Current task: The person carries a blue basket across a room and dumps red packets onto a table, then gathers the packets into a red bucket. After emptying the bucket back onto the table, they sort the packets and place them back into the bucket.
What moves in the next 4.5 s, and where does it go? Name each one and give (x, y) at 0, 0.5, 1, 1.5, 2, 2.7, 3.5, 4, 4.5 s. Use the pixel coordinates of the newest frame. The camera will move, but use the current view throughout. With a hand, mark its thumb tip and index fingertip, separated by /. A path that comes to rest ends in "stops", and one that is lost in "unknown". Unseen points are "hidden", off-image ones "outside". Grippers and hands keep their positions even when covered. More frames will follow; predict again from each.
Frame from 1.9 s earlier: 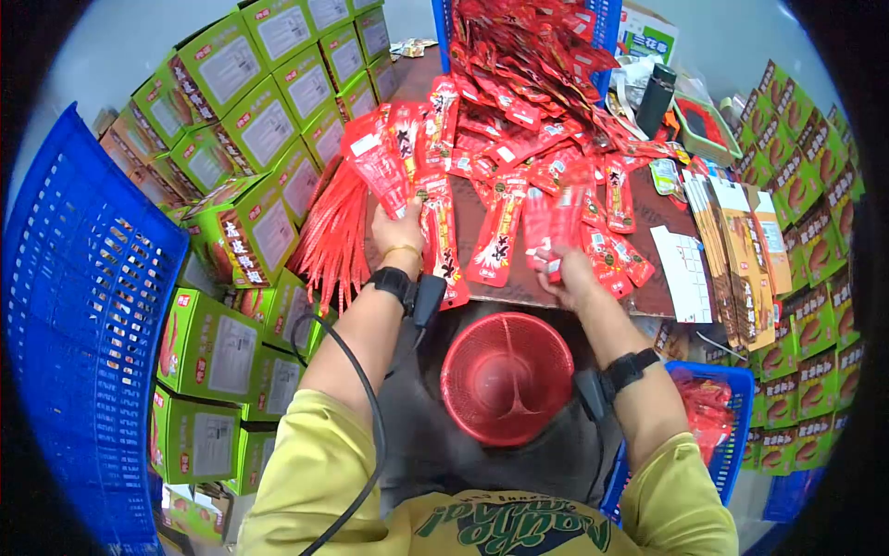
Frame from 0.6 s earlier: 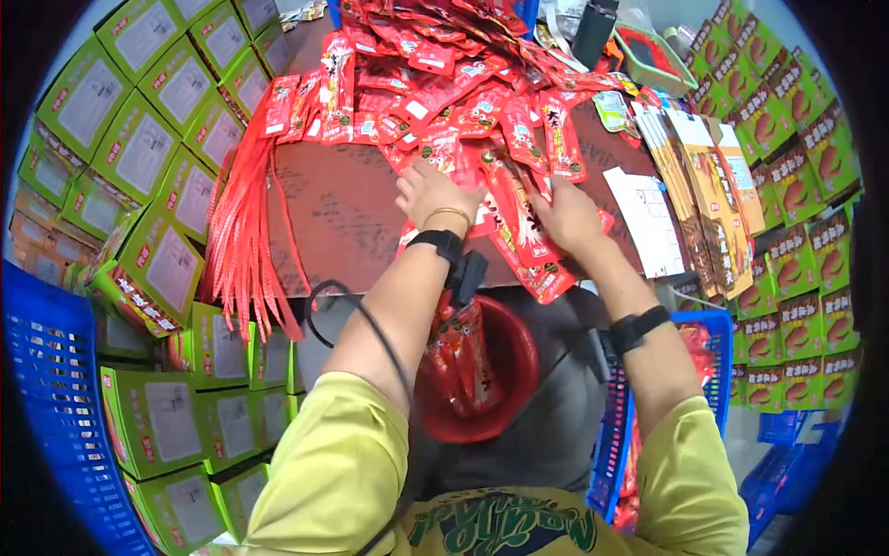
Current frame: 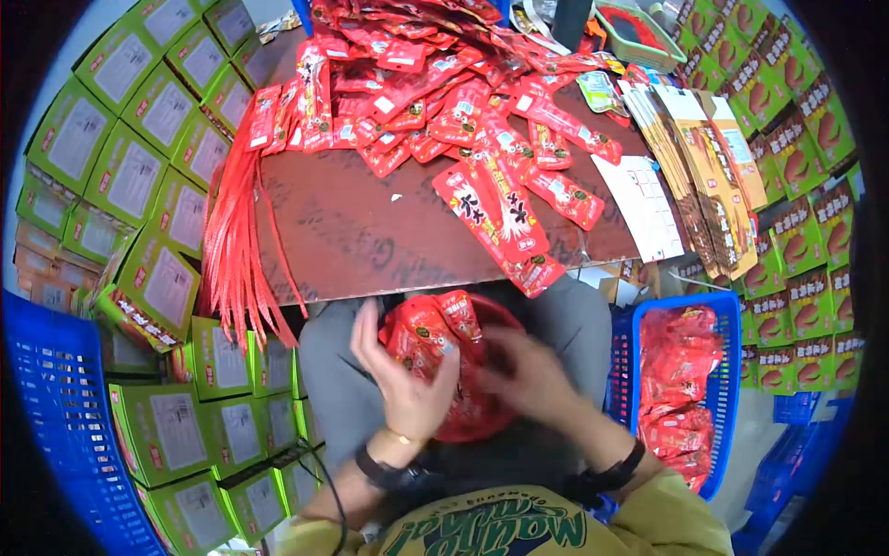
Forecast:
pair of red snack packets: (497, 222) (451, 253) (435, 330) hidden hidden hidden hidden hidden hidden
bunch of red snack packets: (553, 188) (523, 185) (497, 254) (445, 349) hidden hidden hidden hidden hidden
long red snack packet: hidden hidden hidden (497, 148) (398, 158) (382, 293) hidden hidden hidden
bunch of red snack packets: hidden hidden (542, 187) (542, 187) (459, 164) (491, 166) (430, 345) hidden hidden
left hand: (455, 349)/(370, 305) (446, 289)/(480, 260) (479, 390)/(477, 382) (499, 248)/(499, 211) (446, 263)/(426, 212) (392, 228)/(373, 223) (389, 255)/(378, 245) (380, 358)/(394, 360) (387, 347)/(396, 353)
right hand: (486, 370)/(494, 330) (517, 248)/(531, 179) (532, 286)/(531, 268) (467, 400)/(462, 388) (449, 170)/(493, 129) (491, 173)/(492, 179) (462, 370)/(468, 346) (509, 334)/(498, 341) (441, 379)/(451, 365)

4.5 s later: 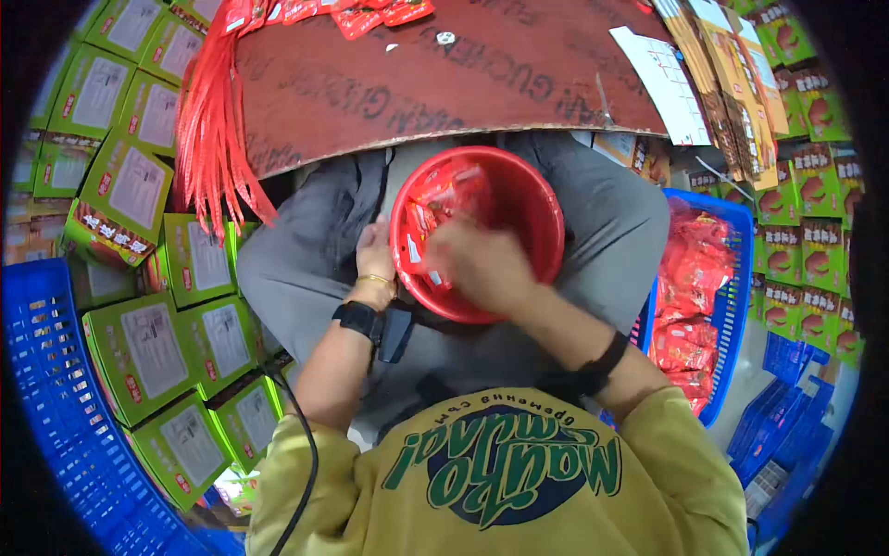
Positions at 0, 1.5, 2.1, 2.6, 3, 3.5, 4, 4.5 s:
red plastic bucket: (476, 235) (464, 224) (464, 224) (464, 224) (464, 224) (464, 224) (470, 253) (471, 262)
red mesh bag of packets: (451, 222) (777, 341) (700, 303) (694, 249) (693, 259) hidden hidden hidden
red mesh bag: hidden hidden hidden (239, 124) (275, 103) (449, 150) (464, 209) (463, 219)
left hand: (382, 220)/(392, 227) (714, 413)/(739, 389) (567, 313)/(562, 303) (257, 162)/(237, 179) (361, 210)/(343, 228) (361, 171)/(357, 199) (444, 169)/(451, 176) (419, 163)/(428, 157)
right hand: (447, 245)/(458, 229) (780, 305)/(763, 307) (702, 323)/(713, 310) (695, 238)/(701, 232) (302, 131)/(302, 152) (566, 164)/(569, 181) (444, 152)/(436, 161) (443, 176)/(443, 164)

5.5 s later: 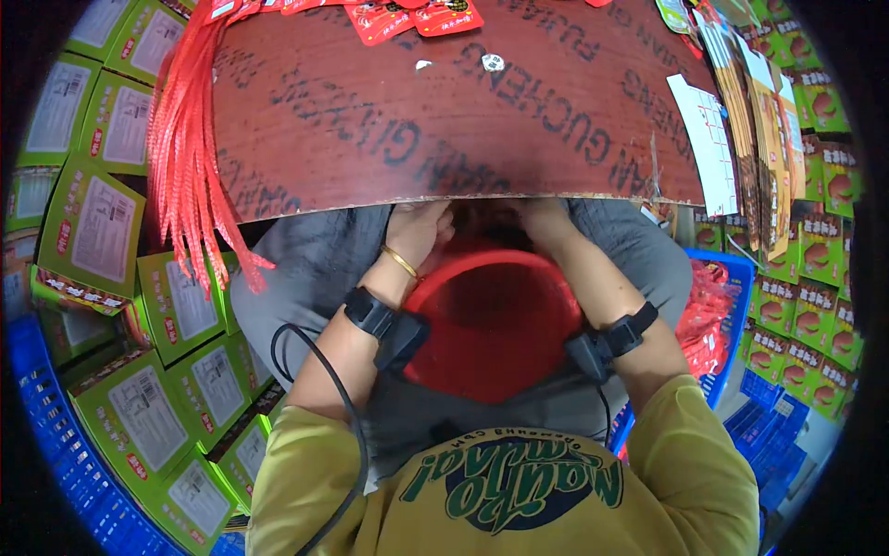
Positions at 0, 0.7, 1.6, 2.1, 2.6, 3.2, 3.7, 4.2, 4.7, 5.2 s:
red plastic bucket: (492, 324) (475, 331) (457, 285) (465, 296) (474, 296) stops
red mesh bag: (489, 285) (476, 316) (457, 282) (465, 296) stops
bunch of red snack packets: hidden hidden hidden hidden hidden outside (335, 57) (425, 233) (425, 272) (425, 272)
bunch of red snack packets: hidden hidden hidden hidden hidden outside (616, 68) (567, 222) (453, 255) (453, 255)
left hand: (447, 197)/(448, 186) (390, 332)/(379, 327) (376, 277)/(391, 270) (390, 257)/(405, 255) (367, 292)/(370, 290) outside (309, 98)/(292, 83) (439, 262)/(432, 230) (395, 110)/(349, 70) (258, 71)/(237, 50)
right hand: (496, 183)/(489, 177) (568, 361)/(566, 353) (539, 323)/(530, 315) (526, 294)/(513, 285) (592, 281)/(578, 275) outside (605, 99)/(625, 55) (515, 287)/(525, 259) (568, 96)/(612, 70) (420, 23)/outside

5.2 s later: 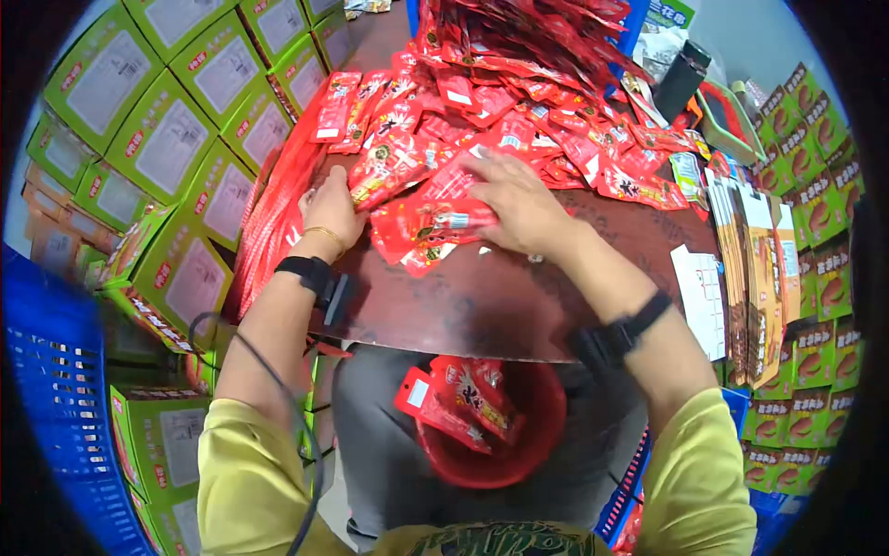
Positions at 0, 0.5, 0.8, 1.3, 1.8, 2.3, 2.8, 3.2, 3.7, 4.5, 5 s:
bunch of red snack packets: (433, 222) (440, 271) (494, 317) (469, 402) (471, 399) (471, 399) hidden hidden hidden hidden hidden
bunch of red snack packets: hidden hidden hidden (396, 136) (428, 140) (441, 201) (478, 278) hidden hidden hidden hidden
bunch of red snack packets: hidden hidden hidden (647, 192) (641, 185) (614, 172) (643, 347) (491, 413) hidden hidden hidden
bunch of red snack packets: hidden hidden hidden hidden hidden hidden hidden hidden (502, 128) (432, 277) (449, 356)
bunch of red snack packets: hidden hidden hidden hidden hidden hidden hidden hidden (572, 124) (622, 228) (550, 355)
left hand: (356, 213)/(343, 188) (508, 419)/(470, 393) (507, 423)/(442, 395) (411, 179)/(363, 150) (398, 167)/(401, 135) (442, 233)/(426, 218) (513, 354)/(496, 336) (518, 342)/(486, 286) (522, 155)/(490, 115) (406, 313)/(423, 289) (476, 403)/(449, 375)
right hand: (489, 221)/(479, 195) (496, 267)/(479, 246) (515, 352)/(518, 293) (494, 442)/(512, 425) (633, 207)/(629, 169) (550, 171)/(581, 142) (581, 384)/(589, 364) (511, 423)/(512, 406) (550, 97)/(566, 121) (639, 274)/(631, 266) (559, 418)/(567, 409)

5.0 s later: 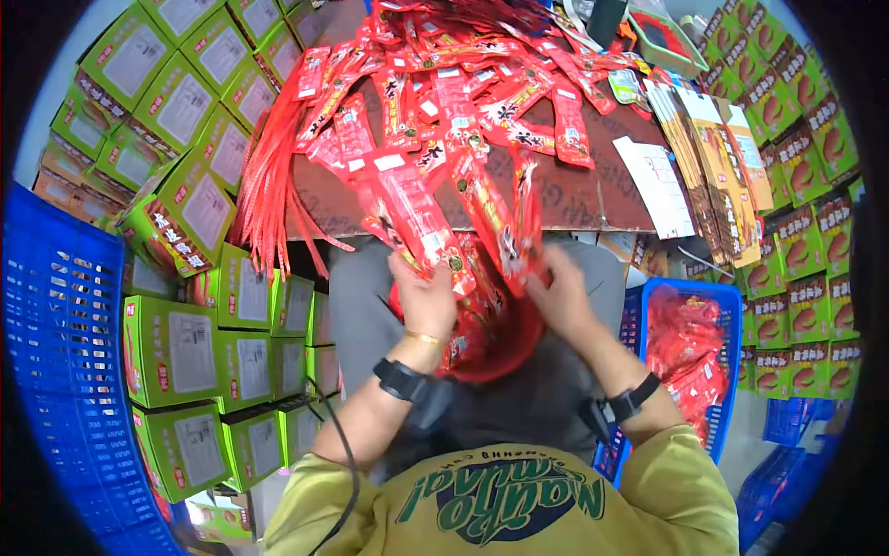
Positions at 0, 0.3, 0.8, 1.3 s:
bunch of red snack packets: (414, 222) (442, 257) (462, 271) (447, 283)
long red snack packet: (571, 125) (571, 125) (583, 160) (478, 291)
left hand: (444, 265)/(417, 241) (483, 305)/(417, 269) (450, 234)/(433, 223) (461, 343)/(454, 317)
right hand: (526, 277)/(531, 266) (543, 179)/(566, 162) (563, 197)/(583, 187) (491, 332)/(491, 323)

